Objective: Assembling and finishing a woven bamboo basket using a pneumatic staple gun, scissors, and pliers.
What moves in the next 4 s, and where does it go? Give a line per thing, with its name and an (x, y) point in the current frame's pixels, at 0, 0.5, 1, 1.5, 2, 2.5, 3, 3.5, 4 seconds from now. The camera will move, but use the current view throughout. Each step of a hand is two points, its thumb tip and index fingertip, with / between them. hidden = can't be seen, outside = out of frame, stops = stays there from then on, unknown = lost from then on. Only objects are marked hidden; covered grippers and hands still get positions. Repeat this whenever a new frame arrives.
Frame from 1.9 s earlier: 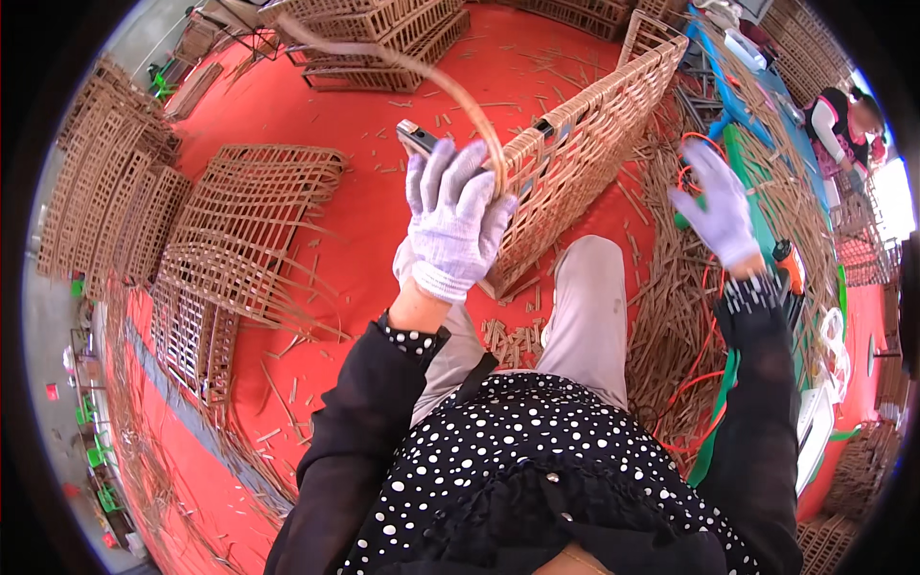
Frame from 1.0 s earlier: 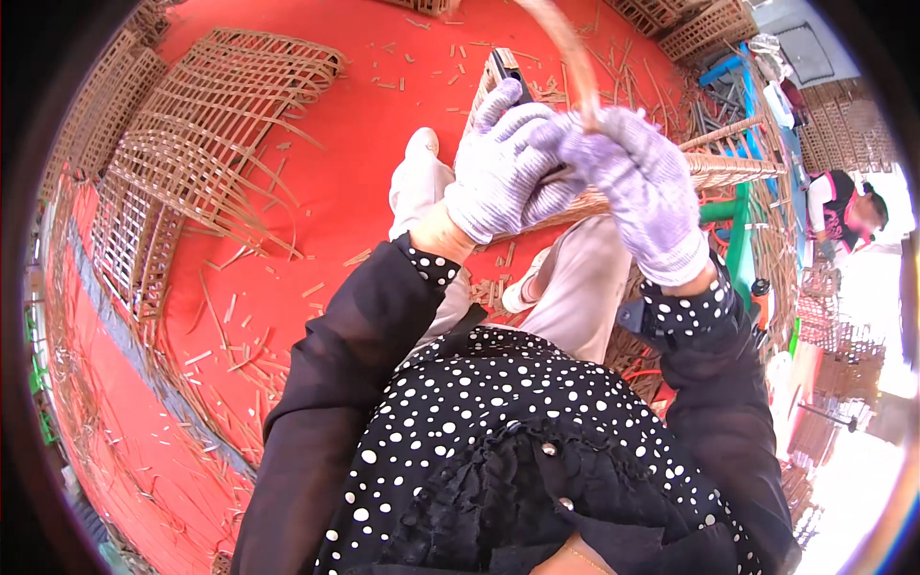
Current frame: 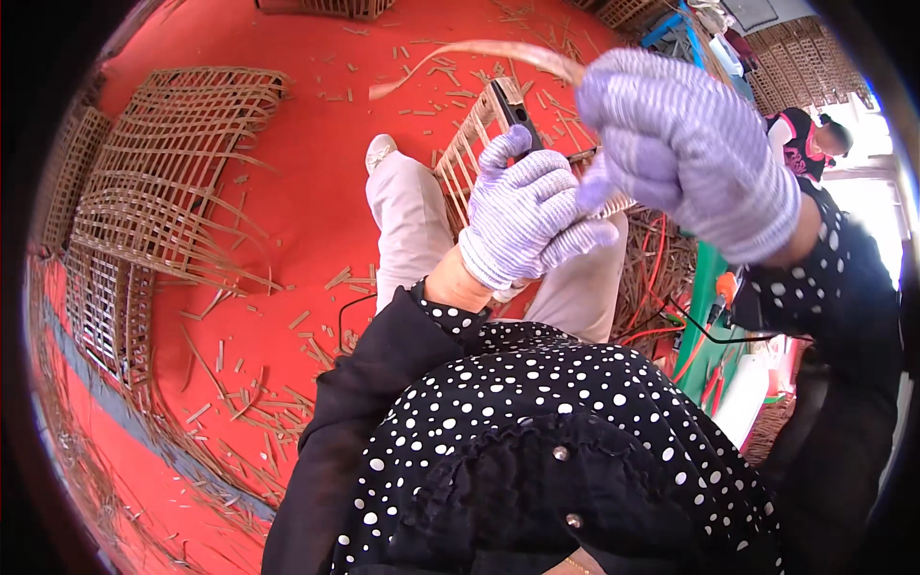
woven basket with black frame: (553, 158) (633, 174) (625, 174) (627, 175) (671, 180) (638, 181) (638, 194) (620, 193) (601, 185)
long tan weaving strip: (539, 57) (559, 86) (484, 15) (483, 34) (486, 96) (460, 134) (507, 117) (548, 110) (554, 110)
orange pneumatic staple gun: (727, 295) (727, 295) (727, 295) (727, 295) (727, 295) (750, 270) (756, 264) (744, 241) (697, 225)
left hand: (603, 226)/(596, 193) (560, 157)/(543, 150) (529, 78)/(530, 88) (522, 91)/(533, 99) (512, 128)/(512, 115) (502, 163)/(511, 140) (546, 166)/(562, 154) (581, 157)/(586, 150) (584, 160)/(590, 155)
right hand: (603, 107)/(586, 128) (547, 238)/(575, 167) (545, 241)/(580, 199) (547, 252)/(544, 183) (536, 264)/(526, 210) (722, 223)/(727, 223) (749, 264)/(749, 262) (761, 332)/(744, 272) (722, 293)/(707, 237)

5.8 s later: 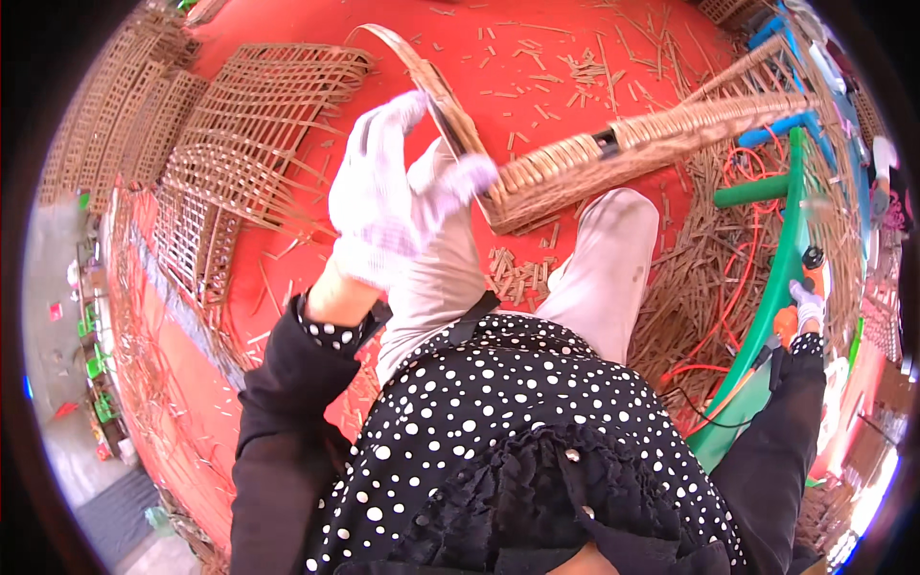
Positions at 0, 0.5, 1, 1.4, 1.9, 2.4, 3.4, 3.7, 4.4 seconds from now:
woven basket with black frame: (604, 158) (604, 136) (630, 148) (617, 144) (595, 154) (599, 145) (625, 186) (613, 143) (613, 143)
long tan weaving strip: (421, 75) (373, 63) (424, 79) (463, 57) (529, 2) (713, 267) (723, 362) (752, 300) (633, 246)
red-handled cutting pliers: hidden (740, 447) (789, 376) (834, 264) (524, 63) (520, 86) (534, 129) (585, 87) hidden
left hand: (487, 169)/(441, 102) (447, 172)/(460, 129) (494, 184)/(499, 149) (388, 28)/(410, 29) (427, 22)/outside (534, 195)/(542, 156) (564, 286)/(573, 249) (532, 219)/(544, 184) (542, 302)/(550, 282)
right hand: (793, 282)/(797, 287) (797, 419)/(794, 414) (733, 466)/(745, 446) (817, 271)/(836, 240) (564, 78)/(519, 32) (560, 95)/(513, 47) (592, 140)/(536, 80) (625, 115)/(617, 65) (771, 409)/(793, 415)

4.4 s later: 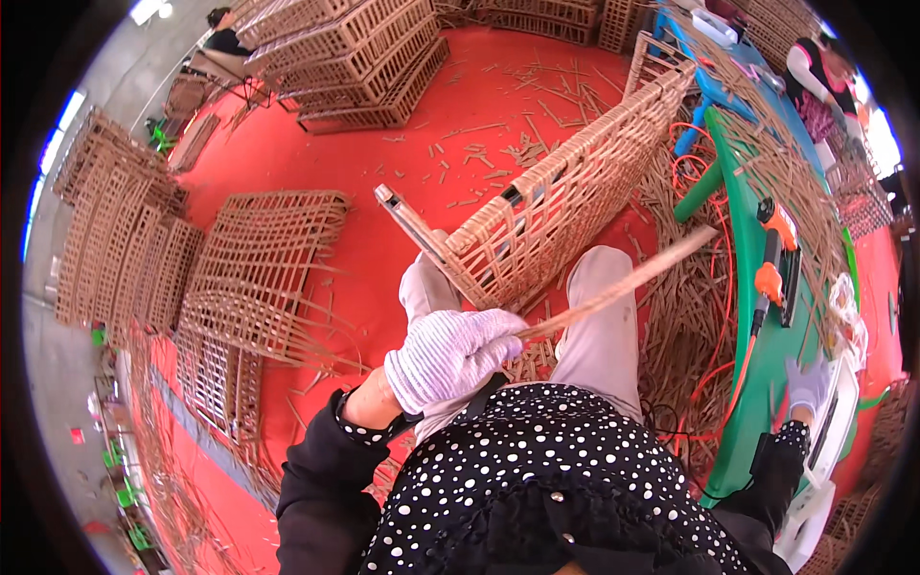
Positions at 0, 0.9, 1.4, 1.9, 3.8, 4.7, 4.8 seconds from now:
woven basket with black frame: (561, 194) (551, 182) (560, 170) (551, 176) (558, 205) (561, 182) (561, 179)
long tan weaving strip: (611, 292) hidden hidden (785, 386) stops
yellow-handled scissors: (775, 437) (775, 437) (775, 437) (770, 421) (555, 313) (534, 281) (529, 280)
left hand: (519, 346)/(523, 331) (477, 170)/(457, 156) (467, 168)/(444, 121) (437, 157)/(440, 118) (459, 251)/(412, 222) (459, 236)/(446, 199) (448, 232)/(437, 197)
right hand: (791, 361)/(814, 353) (793, 373)/(788, 361) (694, 311)/(685, 301) (772, 401)/(772, 402) (526, 244)/(516, 261) (527, 184)/(525, 193) (521, 183)/(519, 190)

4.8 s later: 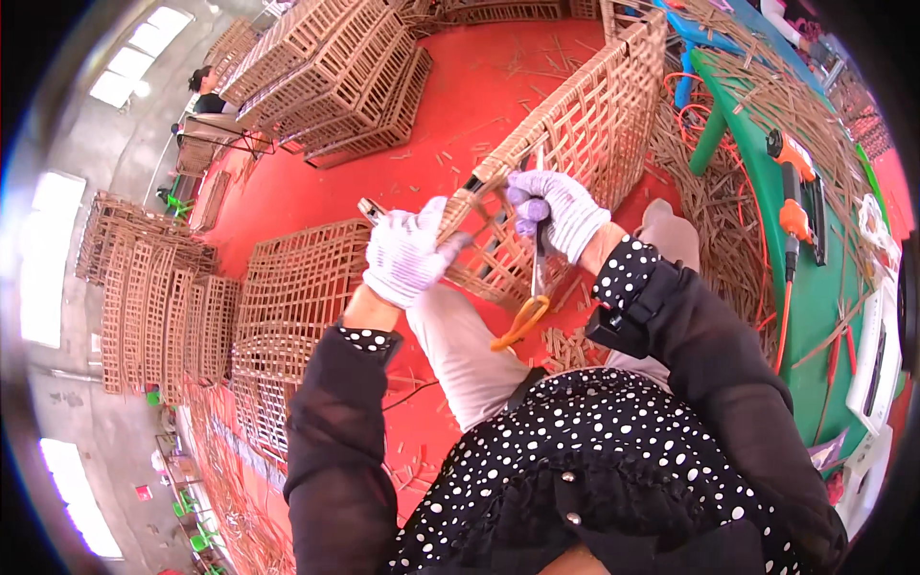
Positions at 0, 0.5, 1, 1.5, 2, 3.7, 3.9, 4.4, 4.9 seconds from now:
woven basket with black frame: (561, 158) (505, 191) (507, 189) (496, 192) (487, 217) (529, 241) (534, 226) (573, 227) (575, 238)
yellow-handled scissors: (538, 270) (516, 274) (505, 273) (527, 263) (505, 287) (685, 302) (709, 300) (831, 280) (736, 277)
left hand: (457, 237)/(438, 206) (425, 226)/(395, 183) (436, 208)/(411, 184) (393, 214)/(373, 188) (440, 222)/(421, 187) (563, 203)/(579, 163) (585, 207)/(578, 164) (649, 200)/(640, 152) (658, 211)/(646, 155)
right hand: (513, 173)/(514, 181) (479, 227)/(489, 255) (462, 212)/(470, 236) (479, 215)/(491, 236) (477, 217)/(483, 240) (628, 224)/(621, 246) (630, 218)/(627, 230) (748, 211)/(730, 220) (672, 222)/(661, 241)

